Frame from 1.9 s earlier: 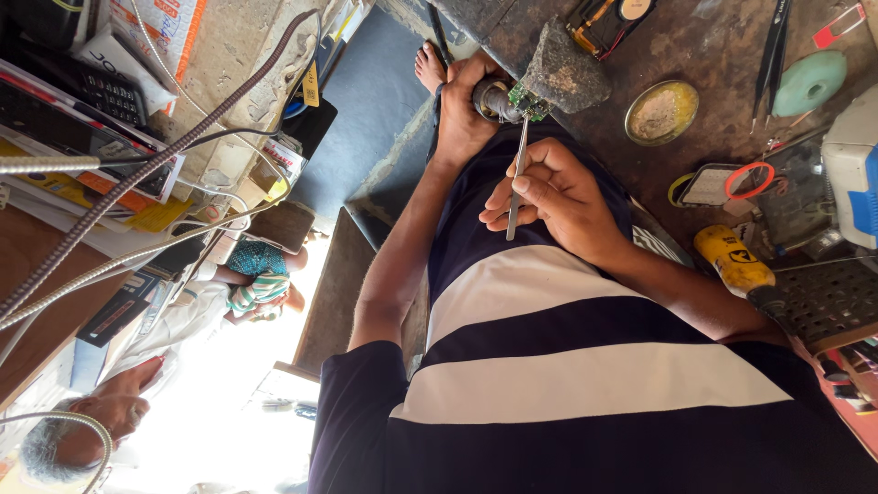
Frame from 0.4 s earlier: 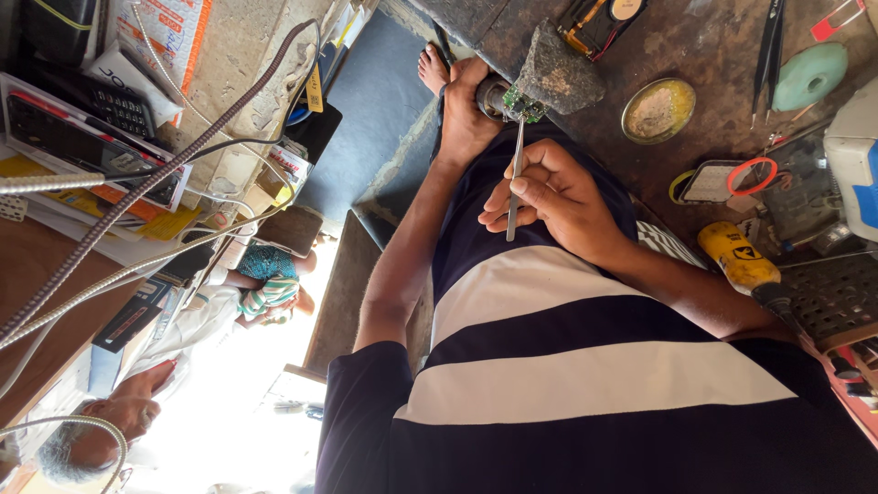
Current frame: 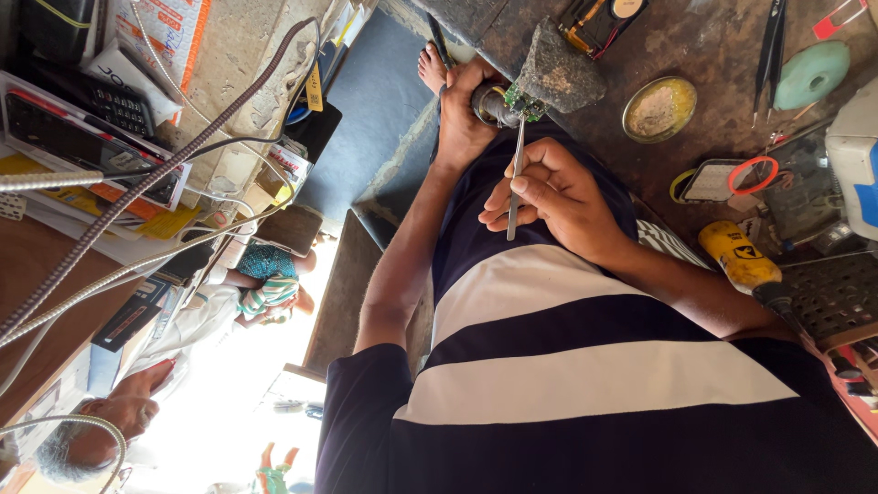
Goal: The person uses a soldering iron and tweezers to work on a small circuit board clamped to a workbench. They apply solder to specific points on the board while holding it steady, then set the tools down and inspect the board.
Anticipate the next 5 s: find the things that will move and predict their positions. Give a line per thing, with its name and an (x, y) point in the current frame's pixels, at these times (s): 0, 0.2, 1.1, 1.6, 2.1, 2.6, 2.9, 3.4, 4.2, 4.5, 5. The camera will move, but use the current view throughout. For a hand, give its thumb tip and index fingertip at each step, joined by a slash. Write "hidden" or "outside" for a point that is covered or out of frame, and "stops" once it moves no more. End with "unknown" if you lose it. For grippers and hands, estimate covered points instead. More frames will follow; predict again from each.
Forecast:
black hot-air soldering gun: (488, 103) (491, 105) (420, 132) (405, 149) (381, 165) (384, 180) stops
left hand: (515, 103)/(499, 85) (517, 105)/(503, 84) (457, 105)/(435, 107) (444, 120)/(419, 119) (424, 129)/(399, 135) (421, 149)/(396, 155) stops

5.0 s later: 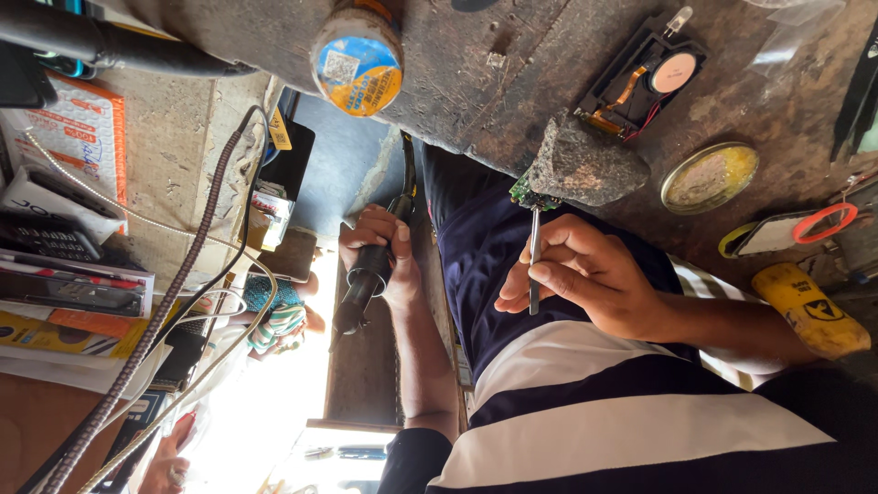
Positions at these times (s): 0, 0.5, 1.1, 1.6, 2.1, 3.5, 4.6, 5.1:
silver tweezers: (535, 257) (533, 257) (533, 259) (535, 259) (500, 267) hidden hidden hidden
right hand: (546, 270)/(530, 260) (544, 272)/(532, 260) (544, 269)/(529, 261) (543, 274)/(528, 260) (515, 290)/(502, 272) unknown

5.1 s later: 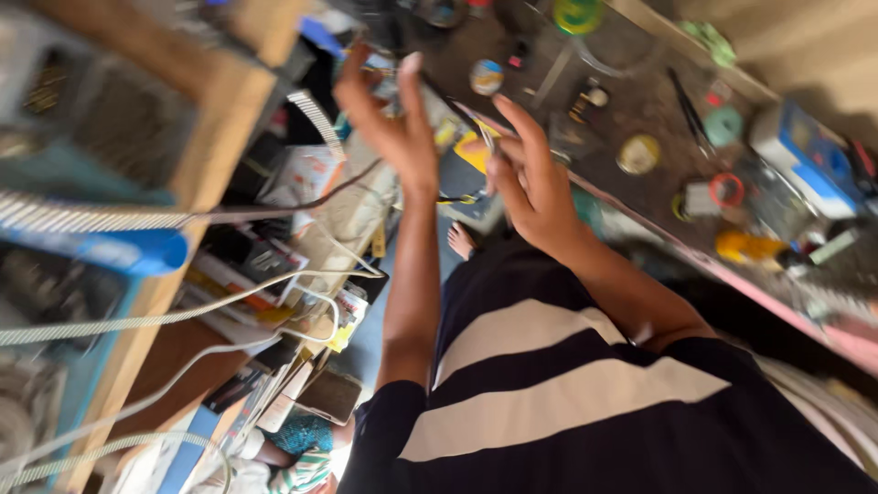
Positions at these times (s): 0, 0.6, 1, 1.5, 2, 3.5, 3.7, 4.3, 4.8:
silver tweezers: (486, 126) (693, 238) (726, 209) (700, 195) (701, 195) (693, 181) (692, 184) (744, 184) (704, 188)
gray stone: (572, 134) (572, 134) (593, 142) (564, 103) (586, 85) stops
phone circuit board with speaker: (584, 106) (584, 106) (584, 106) (584, 106) (584, 106) (610, 105) (609, 105) (567, 123) (554, 108)
left hand: (414, 71)/(372, 56) (612, 182)/(585, 130) (610, 154)/(589, 108) (569, 125)/(547, 83) (582, 128)/(561, 93) (618, 119)/(622, 77) (622, 116)/(623, 75) (598, 87)/(611, 62) (541, 61)/(570, 29)
right hand: (499, 160)/(509, 108) (690, 211)/(705, 202) (697, 187)/(696, 175) (679, 178)/(696, 169) (680, 177)/(698, 170) (673, 169)/(693, 161) (675, 171)/(694, 166) (748, 181)/(744, 178) (685, 174)/(706, 171)

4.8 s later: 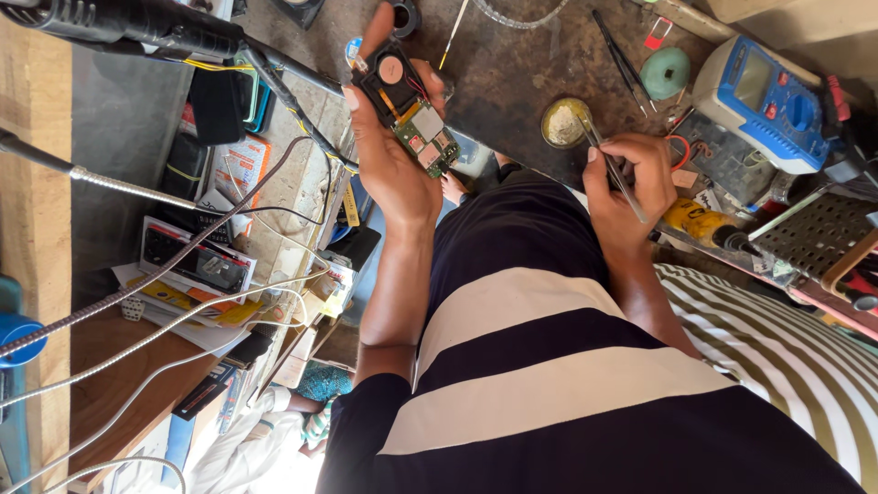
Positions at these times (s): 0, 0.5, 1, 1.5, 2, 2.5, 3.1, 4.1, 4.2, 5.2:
silver tweezers: (612, 167) (606, 163) (605, 161) (608, 159) (618, 160) (616, 196) (641, 158) (598, 146) stops
phone circuit board with speaker: (409, 113) (406, 113) (399, 130) (399, 130) (392, 135) (430, 165) (415, 171) (413, 198) stops
left hand: (343, 93)/(386, 28) (353, 108)/(373, 50) (341, 118)/(372, 68) (334, 109)/(370, 69) (321, 108)/(365, 71) (354, 121)/(414, 87) (353, 132)/(401, 105) (359, 162)/(401, 147) stops
right hand: (593, 149)/(610, 148) (585, 148)/(602, 145) (584, 146)/(600, 144) (587, 145)/(603, 143) (598, 148)/(616, 147) (597, 198)/(616, 171) (601, 147)/(640, 139) (577, 134)/(587, 128) stops

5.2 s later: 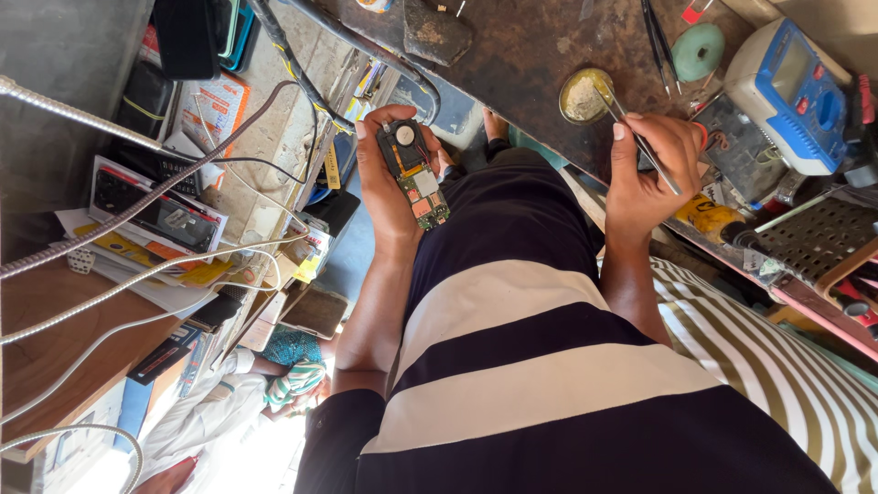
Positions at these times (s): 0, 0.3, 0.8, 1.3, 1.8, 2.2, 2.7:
silver tweezers: (637, 137) (638, 137) (644, 138) (653, 138) (649, 133) (660, 141) (583, 225)
left hand: (356, 127)/(408, 115) (355, 127)/(407, 115) (357, 126)/(407, 115) (357, 126)/(406, 112) (359, 124)/(404, 108) (354, 124)/(403, 105) (338, 131)/(421, 102)
right hand: (616, 123)/(629, 119) (617, 122)/(630, 120) (621, 120)/(635, 117) (628, 118)/(643, 116) (625, 115)/(641, 111) (639, 128)/(661, 121) (563, 233)/(589, 210)

